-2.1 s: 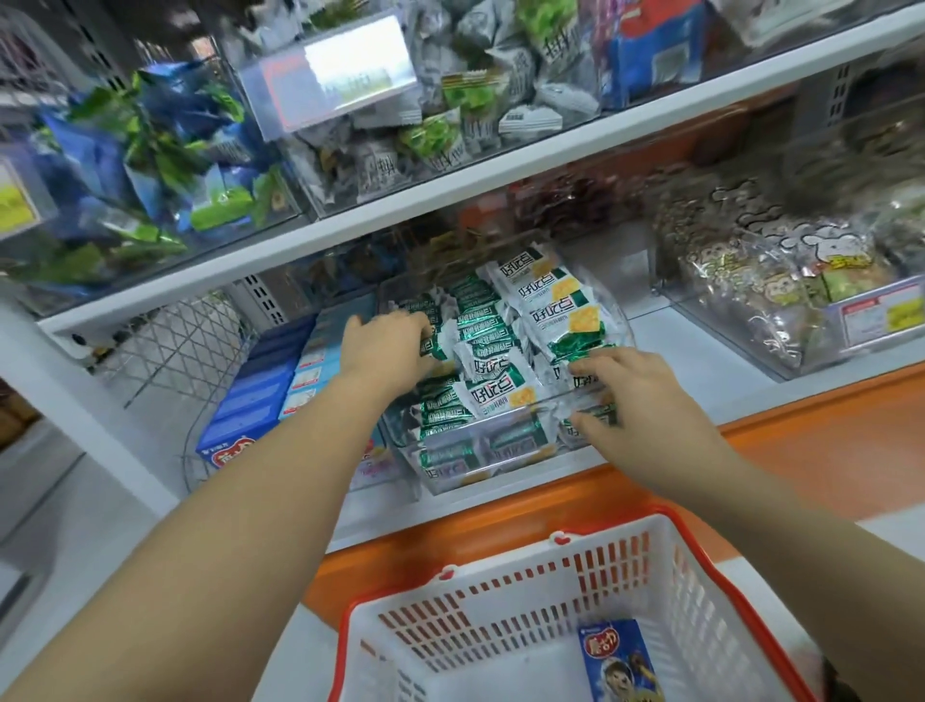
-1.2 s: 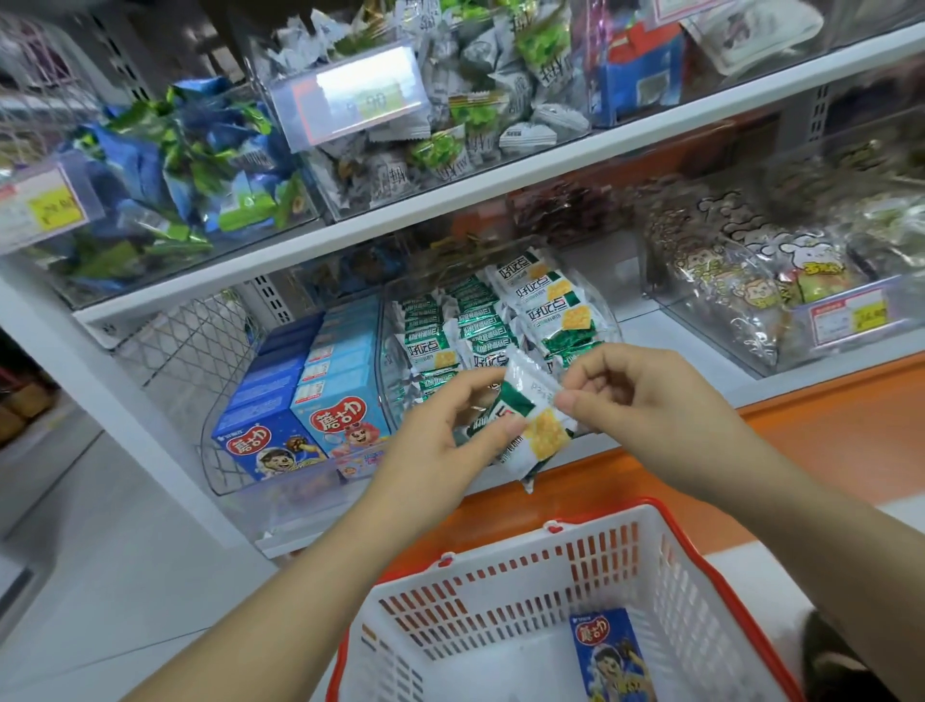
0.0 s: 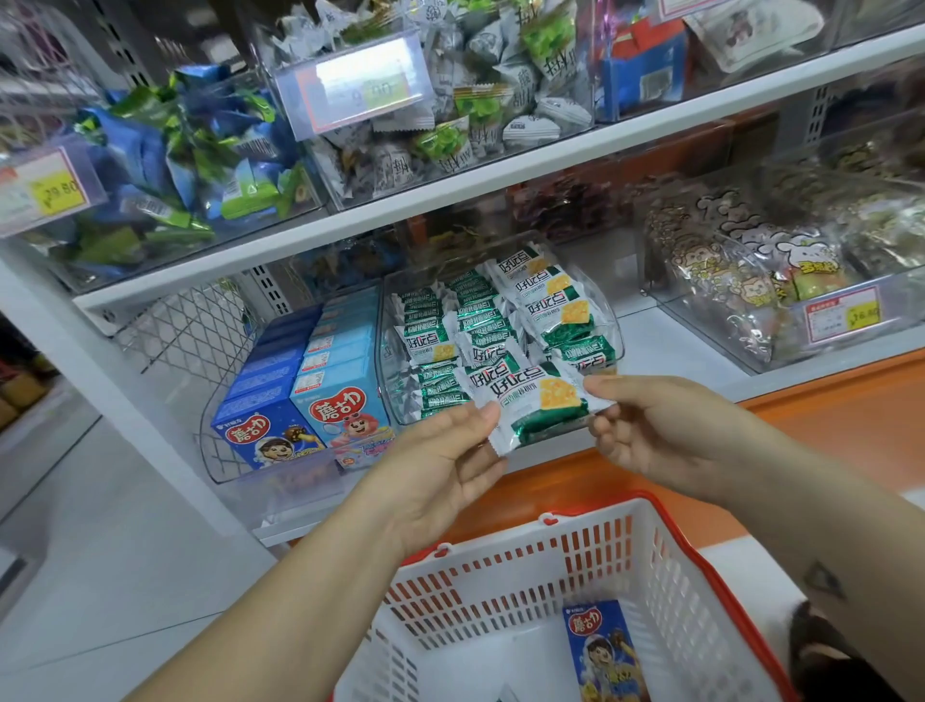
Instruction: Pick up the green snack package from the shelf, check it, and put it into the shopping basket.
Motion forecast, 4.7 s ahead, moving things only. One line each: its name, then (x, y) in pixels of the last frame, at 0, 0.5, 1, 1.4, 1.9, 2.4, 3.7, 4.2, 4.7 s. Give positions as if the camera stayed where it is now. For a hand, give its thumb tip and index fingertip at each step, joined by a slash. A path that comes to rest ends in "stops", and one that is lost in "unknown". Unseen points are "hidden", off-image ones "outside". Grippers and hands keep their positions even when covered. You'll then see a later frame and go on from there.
green and white cracker packet: (541, 402) (528, 393) (534, 396) (529, 409) (557, 372) (496, 265) (517, 254) stops
green and white cracker packet: (428, 344) (428, 344) (428, 344) (428, 344) (428, 344) hidden (431, 337) (430, 320) (456, 454)
left hand: (501, 411)/(503, 403) (495, 416)/(493, 404) (487, 444)/(514, 438) (504, 426)/(500, 389) (563, 420)/(559, 382) (497, 273)/(481, 255) (445, 350)/(427, 320) (436, 325)/(439, 288) (444, 471)/(435, 435)
right hand: (576, 380)/(585, 388) (569, 396)/(572, 386) (570, 392)/(566, 341) (562, 419)/(553, 371) (569, 365)/(577, 359) (568, 292)/(567, 262) (538, 309)/(546, 277) (473, 317)/(474, 277) (494, 442)/(506, 465)

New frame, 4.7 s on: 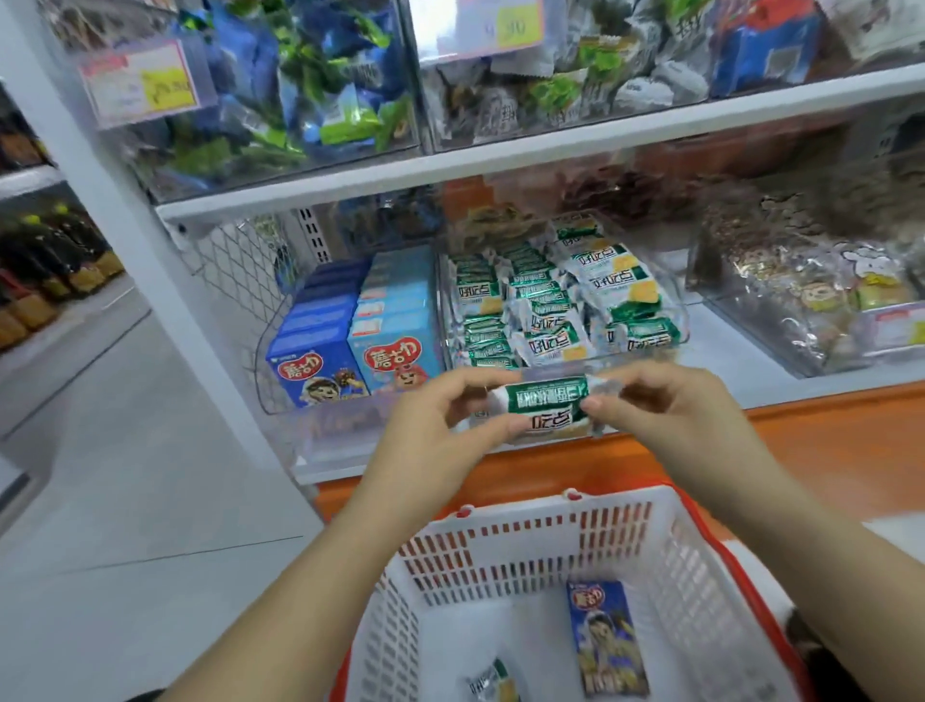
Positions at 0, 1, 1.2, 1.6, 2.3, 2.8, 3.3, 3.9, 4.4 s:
green and white cracker packet: (543, 405) (530, 435) (531, 437) (528, 422) (516, 431) (542, 411) (560, 372) (572, 211) (586, 219)
left hand: (522, 422)/(524, 385) (495, 454)/(495, 441) (489, 451)/(492, 433) (484, 438)/(476, 410) (499, 433)/(488, 424) (492, 416)/(494, 397) (569, 395)/(553, 355) (577, 223)/(560, 205) (574, 229)/(576, 209)
right hand: (577, 400)/(590, 423) (562, 422)/(591, 444) (568, 423)/(573, 433) (565, 414)/(576, 433) (541, 447)/(546, 434) (550, 433)/(541, 398) (586, 386)/(562, 337) (651, 269)/(648, 252) (657, 266)/(645, 255)

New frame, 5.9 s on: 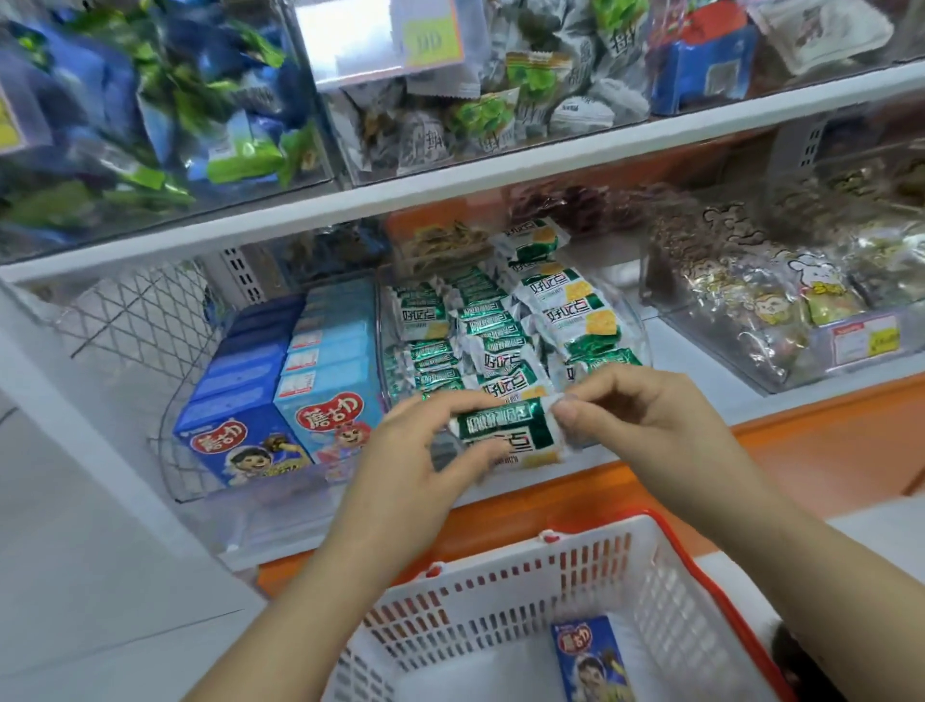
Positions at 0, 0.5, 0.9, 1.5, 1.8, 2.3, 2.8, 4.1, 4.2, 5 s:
green and white cracker packet: (509, 433) (514, 446) (534, 447) (518, 432) (518, 439) (508, 434) (498, 426) (567, 254) (567, 251) (553, 257)
green and white cracker packet: (421, 320) (421, 320) (421, 320) (421, 320) (421, 320) (421, 320) (421, 320) (421, 320) (421, 320) (432, 294)
left hand: (529, 438)/(522, 396) (472, 416)/(473, 424) (498, 464)/(495, 436) (475, 440)/(473, 401) (464, 417)/(485, 424) (487, 446)/(474, 400) (463, 416)/(468, 402) (559, 260)/(561, 239) (548, 258)/(549, 239) (429, 303)/(418, 276)
right hand: (558, 413)/(552, 421) (558, 405)/(559, 424) (565, 401)/(561, 426) (571, 394)/(570, 419) (560, 412)/(553, 439) (552, 428)/(541, 406) (565, 408)/(558, 414) (623, 323)/(620, 296) (624, 325)/(617, 297) (623, 327)/(614, 305)

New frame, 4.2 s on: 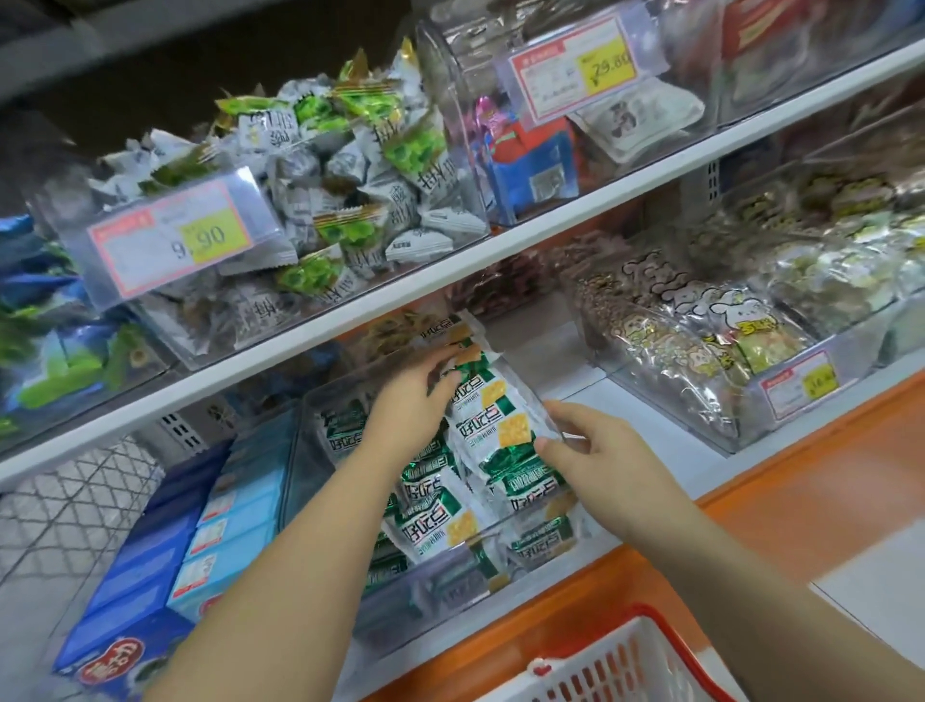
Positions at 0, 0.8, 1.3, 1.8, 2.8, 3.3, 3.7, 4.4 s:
green and white cracker packet: (344, 433) (355, 418) (422, 512) (493, 482) (495, 471) (477, 460) (487, 488) (516, 520)
left hand: (457, 364)/(457, 341) (355, 427)/(343, 399) (444, 524)/(450, 476) (483, 516)/(451, 480) (449, 522)/(443, 478) (434, 507)/(430, 478) (417, 502)/(444, 494) (512, 535)/(501, 497)
right hand: (535, 432)/(528, 397) (536, 434)/(525, 408) (443, 508)/(426, 474) (542, 447)/(541, 453) (537, 459)/(541, 462) (540, 467)/(524, 428) (519, 476)/(524, 472) (527, 466)/(528, 443)

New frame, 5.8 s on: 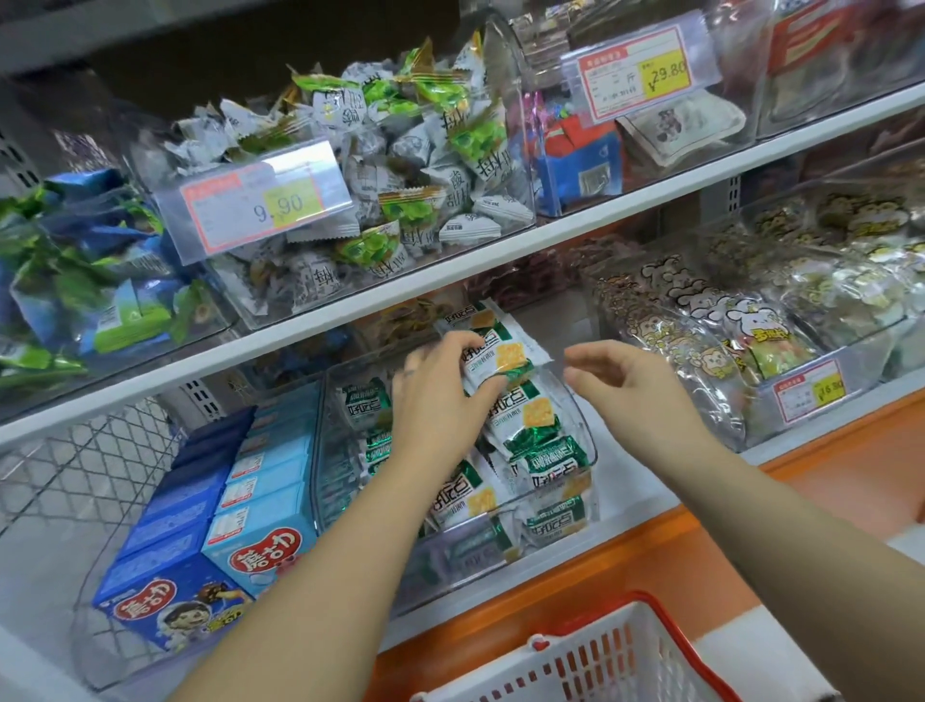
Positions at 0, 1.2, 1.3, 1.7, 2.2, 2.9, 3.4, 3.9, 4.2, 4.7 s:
green and white cracker packet: (364, 402) (371, 380) (365, 374) (405, 557) (413, 621) (430, 619) (438, 613) (437, 609) (451, 631) (436, 561)
left hand: (506, 368)/(483, 336) (381, 388)/(371, 363) (376, 380)/(363, 354) (460, 550)/(446, 506) (396, 597)/(393, 609) (392, 618)/(414, 582) (397, 601)/(408, 594) (428, 624)/(410, 577) (403, 616)/(394, 535) (427, 558)/(418, 508)
right hand: (566, 369)/(559, 354) (549, 372)/(545, 351) (545, 363)/(540, 341) (458, 524)/(467, 532) (482, 560)/(493, 569) (502, 584)/(477, 575) (488, 560)/(468, 596) (471, 612)/(467, 541) (484, 579)/(486, 568) (461, 586)/(452, 530)

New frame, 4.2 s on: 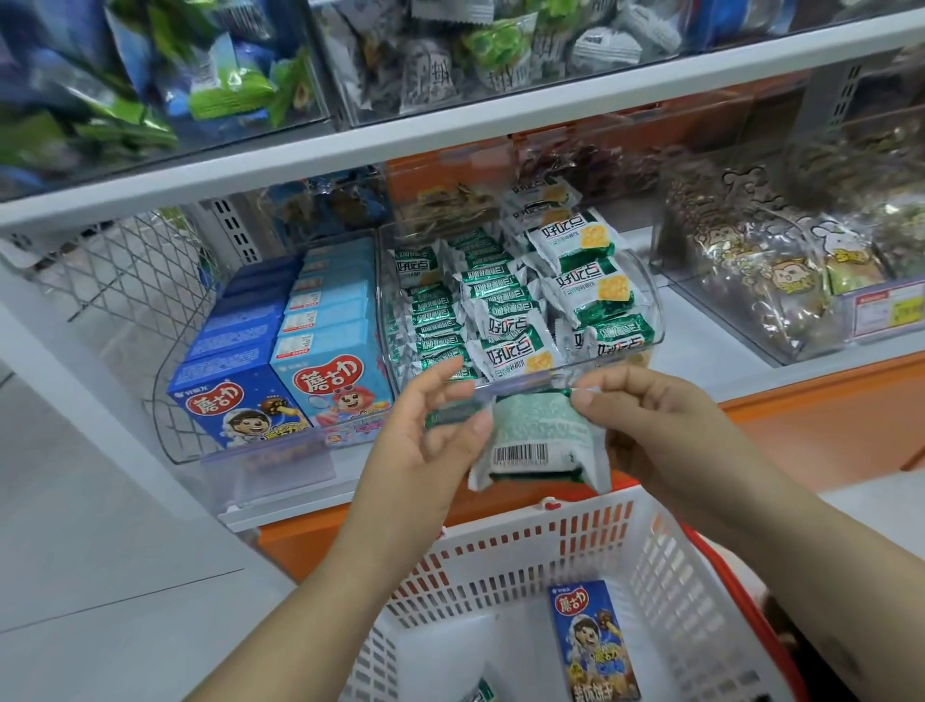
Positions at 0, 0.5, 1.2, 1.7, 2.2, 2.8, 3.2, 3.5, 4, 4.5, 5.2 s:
green and white cracker packet: (539, 440) (536, 374) (528, 198) (551, 199) stops
green and white cracker packet: (415, 266) (415, 266) (415, 266) (420, 258) (425, 251) (461, 259) (495, 383) (507, 381) (508, 395) (522, 386) (498, 385)
left hand: (495, 422)/(482, 359) (520, 378)/(526, 326) (546, 205)/(514, 181) (529, 181)/(533, 173) (424, 261)/(427, 246) (462, 276)/(471, 240) (511, 407)/(499, 372) (469, 398)/(471, 374) (455, 366)/(477, 385) (472, 401)/(486, 395) (466, 394)/(453, 359)
right hand: (572, 404)/(565, 403) (573, 391)/(554, 352) (630, 260)/(631, 237) (624, 264)/(624, 235) (622, 270)/(613, 252) (572, 271)/(569, 241) (545, 381)/(557, 387) (552, 369)/(560, 379) (538, 355)/(553, 387) (558, 361)/(565, 374) (539, 389)/(540, 361)

